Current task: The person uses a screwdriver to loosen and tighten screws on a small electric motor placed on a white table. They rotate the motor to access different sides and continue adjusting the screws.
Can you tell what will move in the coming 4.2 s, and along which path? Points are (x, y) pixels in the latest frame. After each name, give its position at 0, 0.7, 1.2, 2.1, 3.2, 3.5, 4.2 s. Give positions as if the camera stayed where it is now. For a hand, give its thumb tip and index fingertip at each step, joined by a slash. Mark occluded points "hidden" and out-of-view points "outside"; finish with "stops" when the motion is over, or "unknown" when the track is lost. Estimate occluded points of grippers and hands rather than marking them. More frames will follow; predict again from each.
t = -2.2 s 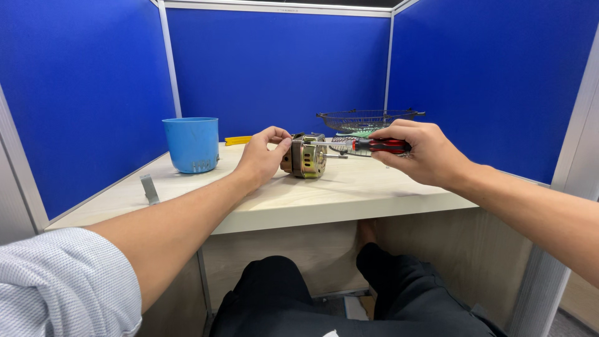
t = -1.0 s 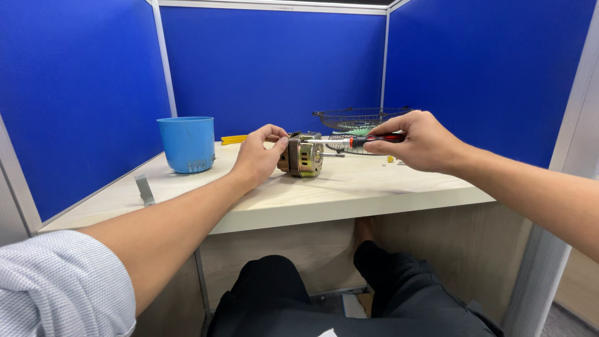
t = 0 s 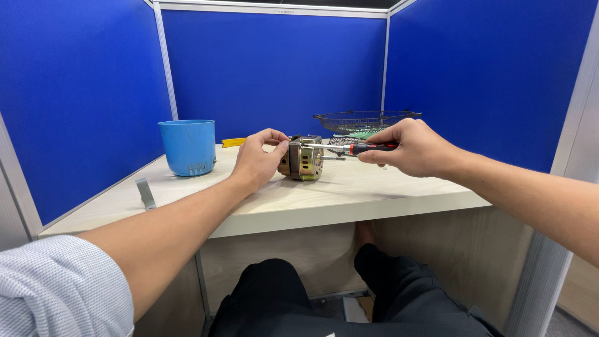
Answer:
red and black screwdriver: (354, 149) (355, 144) (355, 152) (370, 136) (353, 131) (352, 132) (423, 132)
left hand: (286, 143)/(287, 144) (286, 143)/(287, 144) (286, 141)/(287, 143) (322, 178)/(272, 145) (318, 150)/(278, 143) (318, 160)/(277, 141) (317, 160)/(277, 145)
right hand: (361, 158)/(363, 152) (361, 154)/(366, 148) (365, 163)/(374, 162) (344, 161)/(365, 161) (330, 156)/(348, 152) (330, 148)/(343, 154) (417, 167)/(427, 156)

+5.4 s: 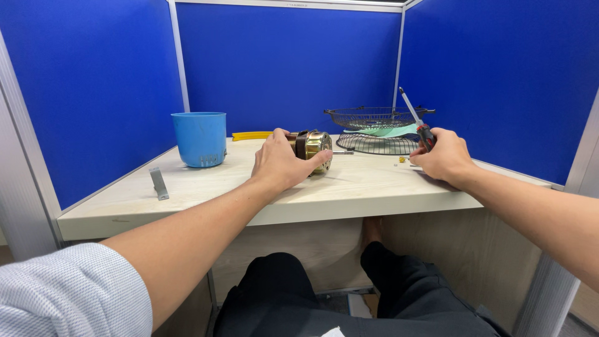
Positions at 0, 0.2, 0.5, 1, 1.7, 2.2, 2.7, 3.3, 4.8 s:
red and black screwdriver: (422, 129) (404, 126) (387, 124) (375, 123) (366, 126) (402, 6) (409, 102) (395, 142) (377, 114)
small silver bolt: (415, 167) (393, 162) (358, 153) (338, 151) (336, 152) (331, 146) (328, 144) (330, 146) (334, 155)
left hand: (332, 156)/(288, 138) (332, 156)/(288, 138) (329, 151)/(292, 124) (330, 154)/(327, 149) (330, 153)/(325, 151) (324, 145)/(321, 143) (325, 139)/(318, 144) (326, 140)/(318, 142) (328, 154)/(318, 153)
right hand: (413, 159)/(424, 152) (384, 154)/(397, 148) (362, 153)/(378, 148) (345, 153)/(364, 146) (339, 158)/(354, 152) (397, 32)/(390, 29) (399, 121)/(405, 124) (410, 164)/(409, 161) (346, 148)/(364, 144)

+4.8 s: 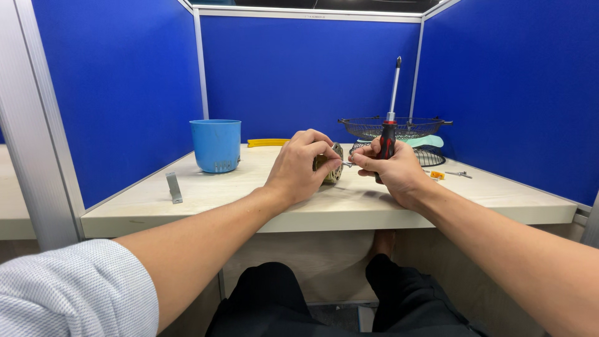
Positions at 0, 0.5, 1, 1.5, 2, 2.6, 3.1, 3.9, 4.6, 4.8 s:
red and black screwdriver: (389, 124) (382, 126) (386, 126) (388, 127) (393, 126) (395, 130) (398, 129) (394, 128) (404, 127) (409, 128)
left hand: (339, 163)/(329, 162) (339, 162)/(334, 161) (349, 171)/(349, 161) (348, 166)/(343, 164) (334, 140)/(328, 140) (298, 141)/(296, 147) (302, 140)/(302, 147) (299, 143)/(300, 150) (303, 142)/(306, 150) (305, 140)/(306, 148)
right hand: (357, 157)/(375, 154) (353, 163)/(374, 159) (356, 162)/(372, 155) (358, 159)/(375, 154) (361, 158)/(377, 154) (366, 160)/(382, 158) (368, 160)/(382, 156) (359, 164)/(383, 160) (369, 157)/(388, 154) (371, 157)/(390, 154)

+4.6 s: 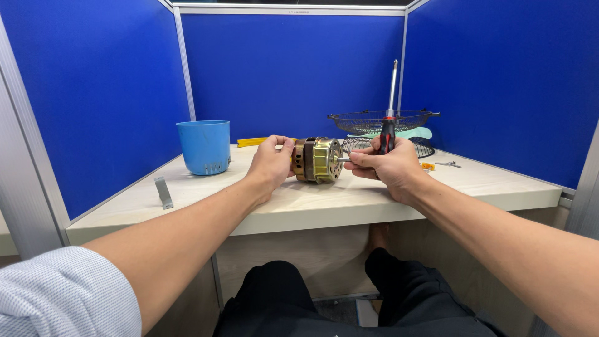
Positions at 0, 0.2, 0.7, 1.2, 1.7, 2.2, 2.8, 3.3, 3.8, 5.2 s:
red and black screwdriver: (389, 120) (394, 120) (388, 122) (349, 137) (363, 125) (364, 125) (369, 112) (367, 121) (367, 124) (346, 105)
left hand: (290, 140)/(294, 147) (292, 138)/(293, 145) (287, 138)/(288, 145) (281, 150)/(282, 156) (290, 146)/(289, 154) (290, 147)/(292, 154) (293, 141)/(295, 148) (295, 143)/(298, 153) (288, 150)/(296, 159) (309, 140)/(305, 143)
right hand: (356, 152)/(375, 148) (359, 151)/(377, 147) (356, 153)/(374, 149) (339, 168)/(354, 168) (343, 162)/(358, 158) (340, 159)/(358, 160) (344, 152)/(359, 145) (347, 156)/(354, 148) (346, 160)/(358, 154) (333, 149)/(349, 142)

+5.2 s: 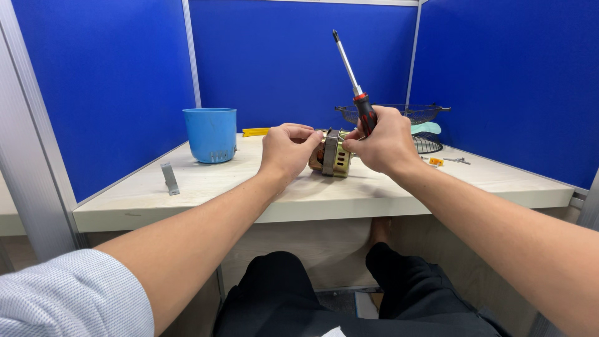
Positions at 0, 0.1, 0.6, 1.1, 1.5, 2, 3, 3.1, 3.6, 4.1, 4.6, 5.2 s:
red and black screwdriver: (360, 98) (359, 96) (337, 101) (362, 94) (362, 99) (362, 100) (384, 116) (385, 116) (384, 116) (380, 114) (381, 114) (374, 114)
left hand: (320, 133)/(315, 137) (320, 134)/(315, 137) (321, 135)/(318, 139) (321, 134)/(316, 137) (321, 133)/(316, 136) (322, 135)/(317, 136) (324, 137)/(321, 139) (325, 139)/(321, 138) (325, 139)/(322, 139) (321, 136)/(319, 137) (328, 146)/(320, 137) (338, 159)/(309, 137)
right hand: (344, 143)/(362, 136) (346, 145)/(363, 137) (343, 139)/(348, 130) (346, 140)/(360, 134) (346, 138)/(359, 134) (344, 138)/(359, 135) (345, 142)/(367, 146) (346, 142)/(369, 146) (345, 144)/(373, 147) (339, 143)/(369, 142) (339, 143)/(354, 141) (334, 141)/(345, 140)

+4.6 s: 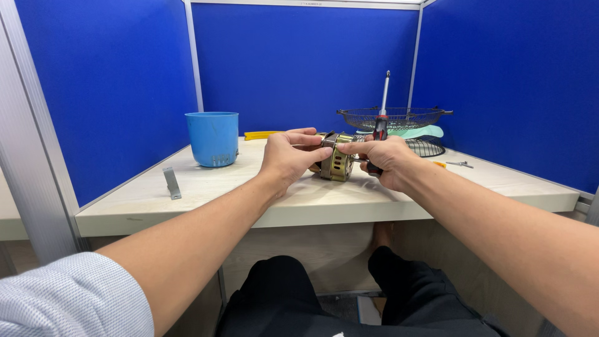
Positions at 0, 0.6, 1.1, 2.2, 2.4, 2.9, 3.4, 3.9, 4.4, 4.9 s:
red and black screwdriver: (382, 119) (374, 118) (365, 119) (367, 140) (361, 148) (358, 157) (357, 159) (354, 151) stops
small brass-colored electric motor: (330, 156) (325, 156) (319, 154) (307, 153) stops
left hand: (330, 150)/(322, 141) (339, 163)/(310, 141) (333, 164)/(303, 141) (319, 161)/(291, 142) stops
right hand: (340, 147)/(355, 146) (335, 145)/(346, 144) (327, 148)/(351, 144) (359, 166)/(378, 168) (368, 166)/(372, 159) (371, 171)/(369, 164) (370, 173)/(367, 162) (371, 165)/(367, 147) (372, 154)/(368, 160) (367, 159)/(371, 160)

